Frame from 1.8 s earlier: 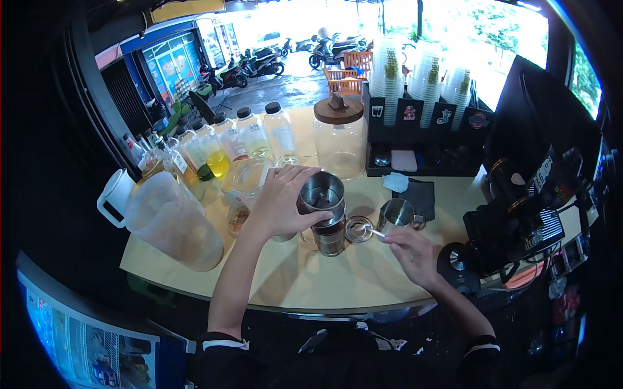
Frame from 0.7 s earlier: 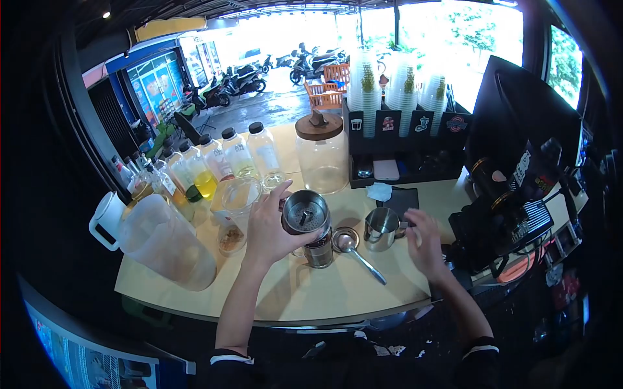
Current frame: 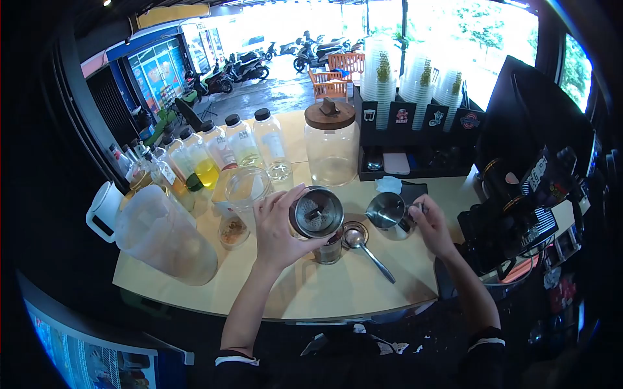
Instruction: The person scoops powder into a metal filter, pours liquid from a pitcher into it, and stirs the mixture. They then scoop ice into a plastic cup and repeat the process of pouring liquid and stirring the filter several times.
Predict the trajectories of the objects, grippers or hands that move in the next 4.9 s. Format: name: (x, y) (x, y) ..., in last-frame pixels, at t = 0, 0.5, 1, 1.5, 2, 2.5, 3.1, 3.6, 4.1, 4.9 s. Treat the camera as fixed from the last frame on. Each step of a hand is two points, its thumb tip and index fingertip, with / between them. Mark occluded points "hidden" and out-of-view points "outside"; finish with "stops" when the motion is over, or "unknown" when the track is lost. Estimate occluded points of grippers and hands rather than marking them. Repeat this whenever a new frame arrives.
metal drip coffee filter: (316, 213) (325, 216) (325, 218) (327, 219) (327, 219) (326, 217) (326, 218) (321, 215) (319, 215) (312, 206)
small steel pitcher: (391, 215) (368, 184) (356, 183) (352, 184) (351, 183) (350, 178) (350, 180) (353, 187) (358, 194) (383, 198)
left hand: (324, 232)/(301, 185) (333, 235)/(313, 188) (333, 236)/(312, 187) (337, 236)/(314, 186) (337, 237)/(311, 184) (338, 235)/(308, 183) (338, 237)/(308, 181) (333, 232)/(308, 183) (330, 233)/(307, 185) (326, 223)/(293, 174)
right hand: (411, 205)/(412, 211) (378, 166)/(391, 167) (357, 166)/(374, 162) (353, 167)/(370, 163) (351, 165)/(370, 162) (348, 159)/(366, 157) (349, 163)/(370, 158) (350, 171)/(371, 167) (358, 186)/(378, 176) (395, 179)/(407, 182)

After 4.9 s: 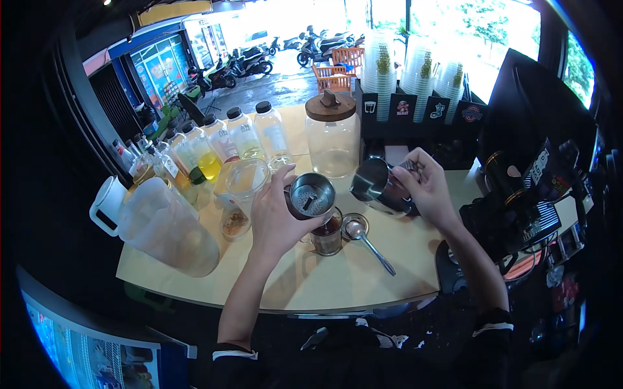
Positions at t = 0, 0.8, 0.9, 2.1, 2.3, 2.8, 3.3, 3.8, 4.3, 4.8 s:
metal drip coffee filter: (311, 196) (317, 199) (317, 198) (324, 209) stops
small steel pitcher: (382, 188) (399, 225) (400, 225) (397, 229) (391, 236) stops
clear open powder jar: (249, 185) (249, 185) (249, 185) (249, 185) (249, 185) (261, 202) (275, 201) (278, 204) (274, 207) (273, 204)
translucent plastic spoon: hidden hidden hidden hidden hidden (268, 214) (267, 211) (266, 207) (264, 203) (257, 203)
left hand: (324, 213)/(291, 164) (325, 215)/(303, 161) (325, 216)/(304, 161) (318, 230)/(322, 169) (312, 223)/(307, 164) (269, 225)/(235, 193) (283, 239)/(256, 199) (283, 240)/(255, 201) stops
right hand: (393, 169)/(405, 172) (420, 215)/(423, 221) (421, 215)/(424, 221) (415, 230)/(414, 234) (425, 225)/(430, 218) (241, 166)/(244, 160) (278, 214)/(283, 201) (269, 210)/(275, 203) (270, 201)/(267, 202) (274, 193)/(276, 190)

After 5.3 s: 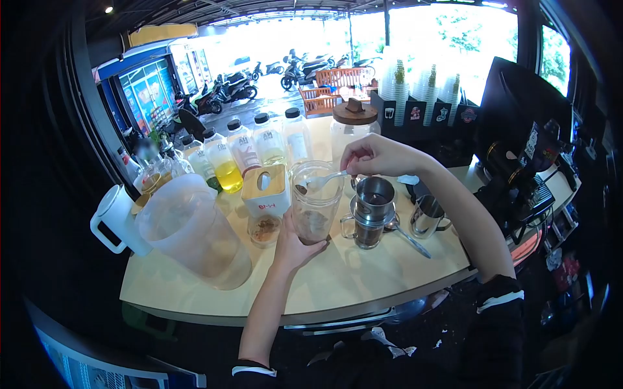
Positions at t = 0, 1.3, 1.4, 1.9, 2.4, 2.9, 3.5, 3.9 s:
clear open powder jar: (315, 202) (307, 201) (307, 202) (307, 200) (307, 200) (308, 202) (295, 196) (295, 196)
translucent plastic spoon: (322, 181) (397, 181) (397, 182) (395, 191) (395, 192) (345, 168) (298, 205) hidden
left hand: (323, 240)/(294, 202) (329, 239)/(306, 205) (328, 239)/(305, 206) (329, 238)/(304, 205) (327, 240)/(306, 206) (323, 241)/(296, 204) (312, 230)/(271, 198) (341, 225)/(324, 206)
right hand: (349, 171)/(346, 172) (419, 180)/(417, 175) (419, 180)/(418, 175) (424, 190)/(423, 183) (425, 191)/(424, 185) (374, 158)/(372, 154) (373, 160)/(371, 150) (451, 201)/(449, 196)

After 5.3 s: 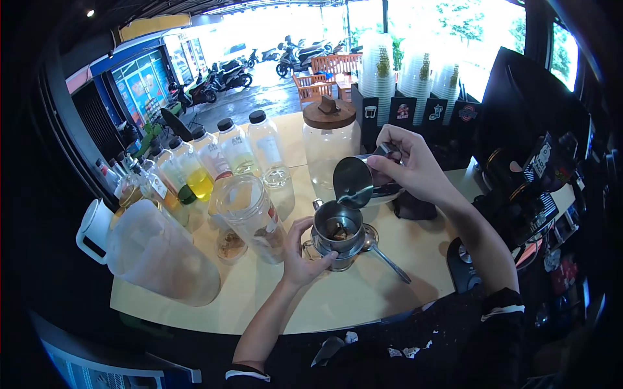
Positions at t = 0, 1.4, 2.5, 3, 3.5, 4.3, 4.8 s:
small steel pitcher: (367, 181) (362, 179) (368, 179) (368, 176) (363, 181) (361, 181) (403, 199)
right hand: (366, 158)/(381, 156) (359, 164)/(378, 156) (370, 158)/(387, 155) (368, 154)/(386, 151) (365, 160)/(382, 158) (361, 163)/(376, 157) (416, 178)/(426, 181)

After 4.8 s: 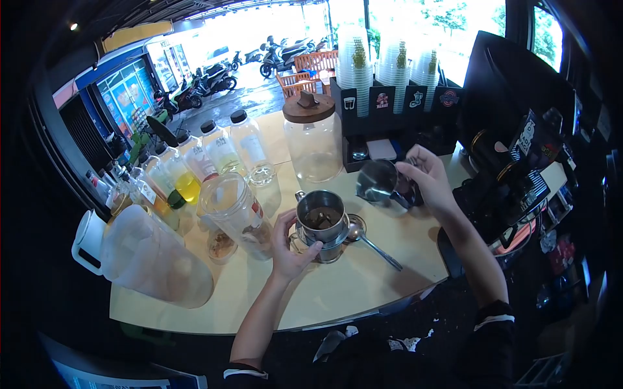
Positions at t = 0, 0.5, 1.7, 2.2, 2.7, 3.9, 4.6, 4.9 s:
metal spoon: (378, 249) (378, 249) (360, 206) (310, 206) (324, 222) (336, 210) (329, 218) (330, 220)
small steel pitcher: (386, 185) (398, 213) (395, 208) stops
left hand: (322, 240)/(301, 208) (322, 240)/(301, 208) (321, 240)/(301, 209) (323, 242)/(302, 210) (325, 242)/(301, 210) (324, 241)/(302, 211) (327, 239)/(299, 205) (338, 231)/(306, 199)
right hand: (396, 163)/(406, 166) (418, 199)/(421, 204) (396, 225)/(393, 215) (328, 217)/(323, 204) (350, 249)/(334, 233) (356, 232)/(342, 214) (351, 238)/(344, 224) (350, 246)/(341, 231)

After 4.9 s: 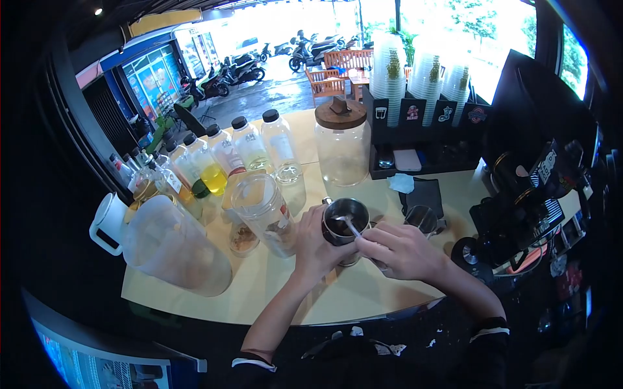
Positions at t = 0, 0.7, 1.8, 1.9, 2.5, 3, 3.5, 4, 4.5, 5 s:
metal spoon: (355, 231) (363, 232) (374, 232) (374, 226) (379, 212) (376, 207) (375, 199) (378, 197) (377, 194) (376, 204)
left hand: (360, 239)/(332, 206) (358, 239)/(339, 196) (340, 244)/(344, 185) (340, 243)/(344, 185) (338, 242)/(344, 187) (340, 245)/(347, 188) (344, 243)/(353, 189) (344, 241)/(353, 189) (343, 241)/(345, 188) (352, 246)/(338, 198)
right hand: (371, 256)/(364, 242) (383, 251)/(371, 237) (384, 251)/(375, 234) (385, 241)/(378, 226) (390, 207)/(378, 212) (386, 189)/(375, 202) (378, 191)/(372, 200) (382, 182)/(374, 192) (381, 181)/(374, 192) (380, 206)/(376, 202)

